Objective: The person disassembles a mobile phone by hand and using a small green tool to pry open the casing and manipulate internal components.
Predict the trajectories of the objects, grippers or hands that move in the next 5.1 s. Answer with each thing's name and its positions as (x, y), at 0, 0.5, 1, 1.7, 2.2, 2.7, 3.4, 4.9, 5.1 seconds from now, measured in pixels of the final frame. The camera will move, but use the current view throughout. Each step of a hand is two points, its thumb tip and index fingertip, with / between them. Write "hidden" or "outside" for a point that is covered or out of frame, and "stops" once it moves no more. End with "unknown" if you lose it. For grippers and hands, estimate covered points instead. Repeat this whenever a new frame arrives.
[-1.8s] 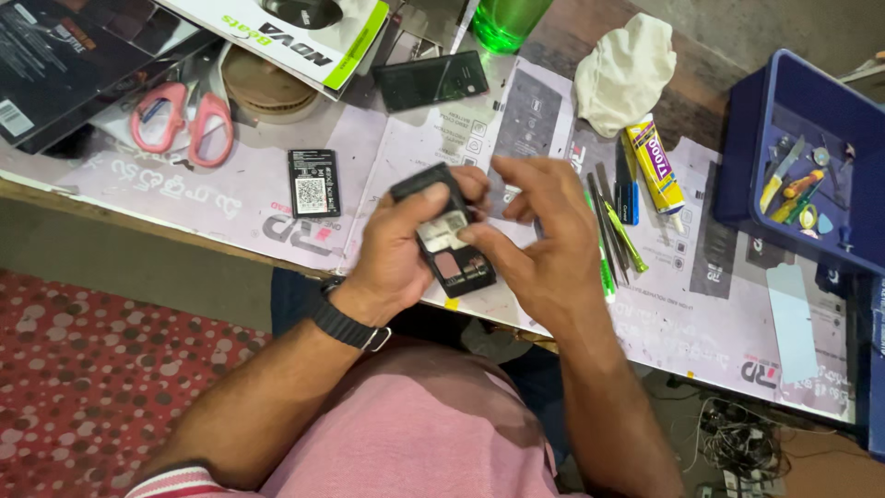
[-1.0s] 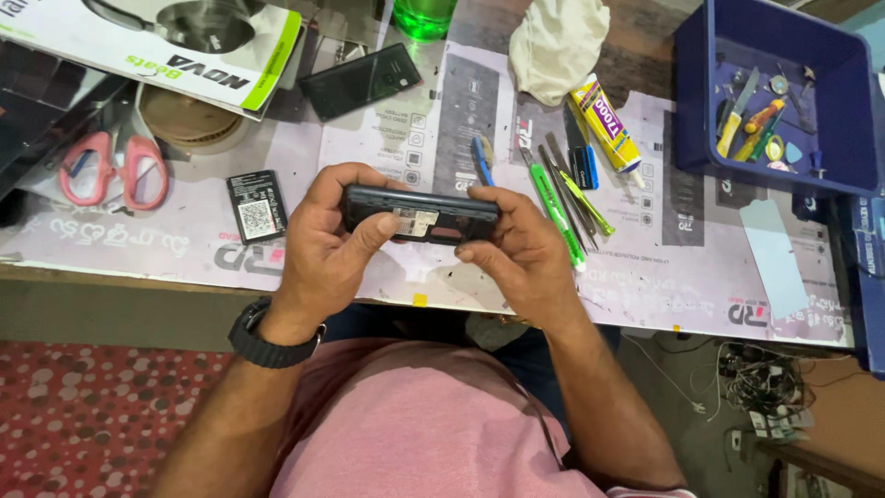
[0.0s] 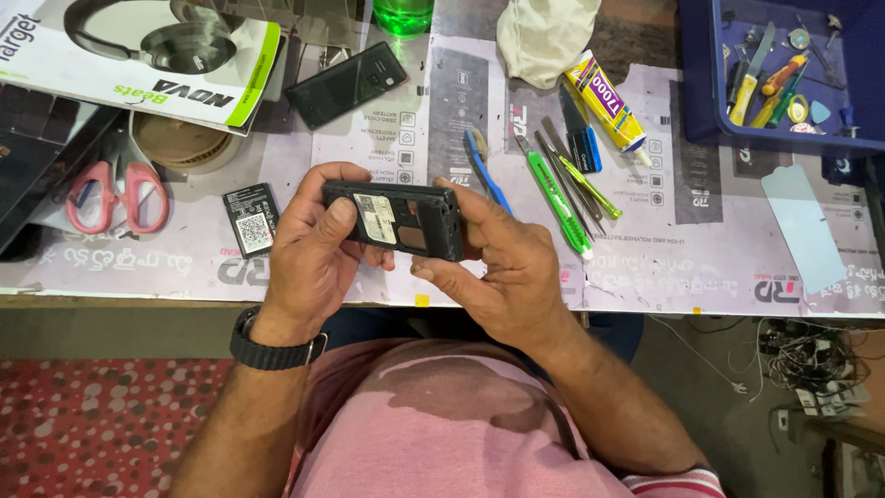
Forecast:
black keypad mobile phone: (393, 219) (395, 215) (391, 213) (384, 214) (389, 218) (386, 222) (394, 226) (377, 175) (380, 175)
left hand: (339, 200)/(365, 178) (341, 206)/(361, 176) (357, 202)/(362, 172) (361, 253)/(359, 160) (356, 249)/(365, 161) (355, 260)/(362, 166) (368, 267)/(370, 172) (406, 212)/(370, 164) (413, 222)/(382, 166)
right hand: (420, 268)/(441, 181) (438, 256)/(430, 214) (440, 255)/(453, 176) (436, 273)/(438, 191) (465, 251)/(442, 215) (466, 258)/(455, 240) (463, 257)/(446, 226) (424, 231)/(420, 200) (432, 222)/(421, 209)

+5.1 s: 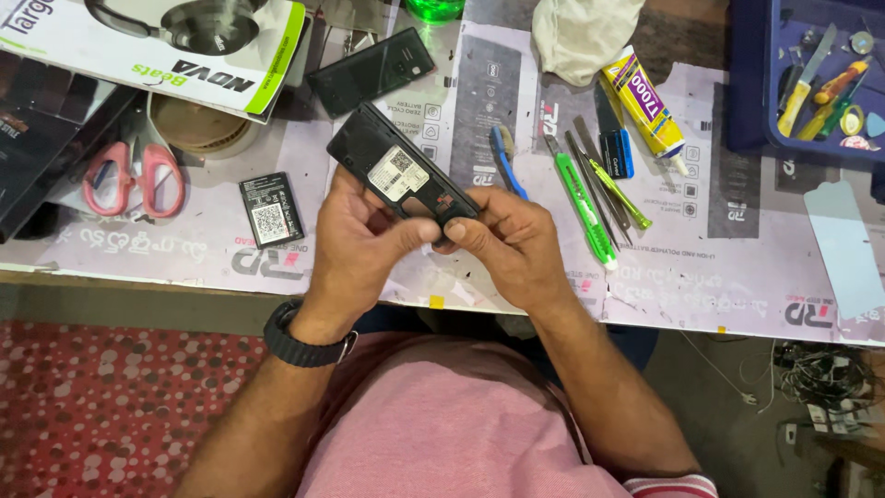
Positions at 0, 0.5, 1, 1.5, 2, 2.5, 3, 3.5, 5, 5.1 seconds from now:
black keypad mobile phone: (404, 173) (403, 176) (404, 171) (400, 174) (399, 174) (408, 174) (408, 166) (414, 171) (439, 169) (454, 165)
left hand: (436, 225)/(407, 164) (442, 236)/(411, 173) (443, 233)/(411, 167) (409, 216)/(407, 177) (422, 228)/(408, 174) (438, 236)/(419, 177) (433, 235)/(426, 189) (415, 227)/(434, 198) (445, 244)/(441, 209) (435, 240)/(441, 195)
right hand: (455, 225)/(444, 209) (454, 230)/(449, 225) (457, 224)/(446, 222) (480, 213)/(442, 230) (471, 212)/(444, 208) (460, 219)/(460, 243) (453, 231)/(456, 252) (474, 236)/(452, 244) (467, 225)/(459, 220) (476, 216)/(456, 214)

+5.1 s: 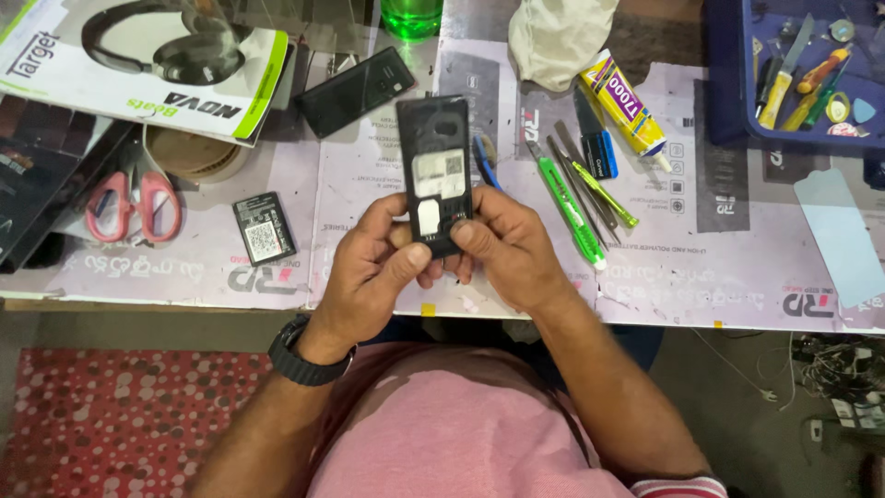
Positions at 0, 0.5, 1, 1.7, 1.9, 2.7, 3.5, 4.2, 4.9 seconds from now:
black keypad mobile phone: (437, 174) (434, 177) (425, 209) (427, 233) (430, 235) (420, 254) (422, 259) (415, 251) (428, 246)
left hand: (422, 247)/(427, 204) (423, 239)/(426, 211) (410, 228)/(415, 216) (415, 233)/(421, 211) (421, 239)/(423, 210) (411, 262)/(410, 221) (412, 261)/(408, 223) (401, 244)/(399, 227) (415, 244)/(409, 220)
right hand: (461, 221)/(443, 221) (448, 231)/(438, 233) (451, 247)/(433, 237) (438, 255)/(446, 241) (444, 246)/(451, 236) (421, 268)/(428, 236) (421, 275)/(425, 244) (421, 265)/(425, 235) (438, 245)/(442, 230)

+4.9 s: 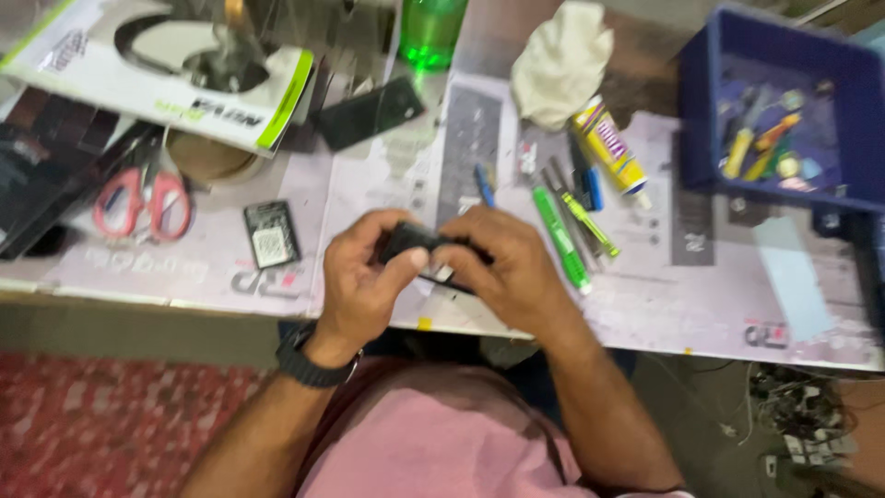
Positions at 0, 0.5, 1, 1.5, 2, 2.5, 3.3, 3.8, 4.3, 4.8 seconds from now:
black keypad mobile phone: (431, 257) (436, 261) (435, 249) (441, 240) (438, 233) (436, 233) (440, 233) (439, 250) (439, 250) (444, 241)
left hand: (419, 255)/(415, 232) (436, 248)/(433, 247) (438, 251)/(425, 235) (405, 230)/(409, 223) (395, 212)/(399, 183) (394, 220)/(403, 191) (418, 254)/(426, 204) (441, 259)/(439, 236) (447, 258)/(440, 235) (414, 238)/(426, 223)
right hand: (443, 257)/(447, 243) (446, 259)/(454, 249) (458, 249)/(459, 235) (488, 230)/(485, 223) (485, 237)/(477, 205) (470, 264)/(482, 202) (474, 255)/(486, 230) (472, 268)/(482, 237) (455, 257)/(451, 233) (481, 249)/(486, 211)

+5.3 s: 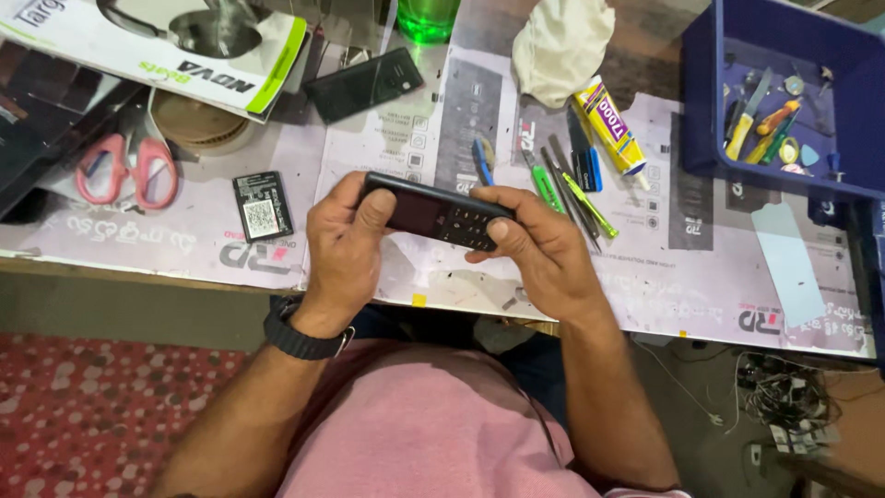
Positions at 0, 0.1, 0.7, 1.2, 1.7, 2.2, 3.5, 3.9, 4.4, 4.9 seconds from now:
black keypad mobile phone: (437, 213) (437, 213) (433, 199) (404, 209) (372, 219) (381, 227) (384, 222) (383, 224) (383, 221) (385, 207)
left hand: (392, 193)/(405, 197) (382, 190)/(405, 198) (385, 193)/(393, 162) (365, 202)/(394, 159) (303, 182)/(400, 168) (309, 193)/(409, 182) (321, 183)/(411, 184) (323, 186)/(411, 187) (365, 204)/(408, 187) (401, 195)/(382, 168)
right hand: (496, 227)/(479, 197) (498, 221)/(479, 194) (473, 252)/(469, 193) (460, 249)/(436, 230) (410, 271)/(399, 255) (406, 277)/(400, 261) (407, 280)/(405, 261) (406, 278)/(407, 263) (409, 280)/(408, 262) (439, 273)/(448, 251)

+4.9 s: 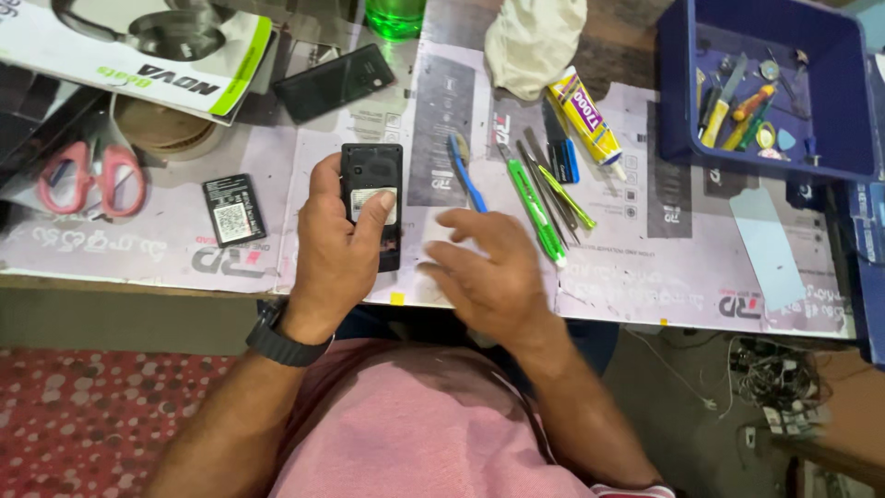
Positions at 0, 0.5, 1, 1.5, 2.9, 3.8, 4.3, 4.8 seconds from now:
black keypad mobile phone: (372, 205) (393, 203) (297, 149) (367, 208) (396, 204) stops
left hand: (388, 193)/(369, 166) (400, 190)/(375, 147) (262, 116)/(294, 95) (366, 181)/(363, 144) (390, 198)/(385, 164) (387, 193)/(383, 169) stops
right hand: (426, 270)/(434, 247) (582, 256)/(595, 252) (446, 282)/(444, 265) (440, 278)/(423, 248) (442, 243)/(444, 239) (478, 264)/(488, 238) (496, 269)/(507, 241) (457, 240)/(464, 228)

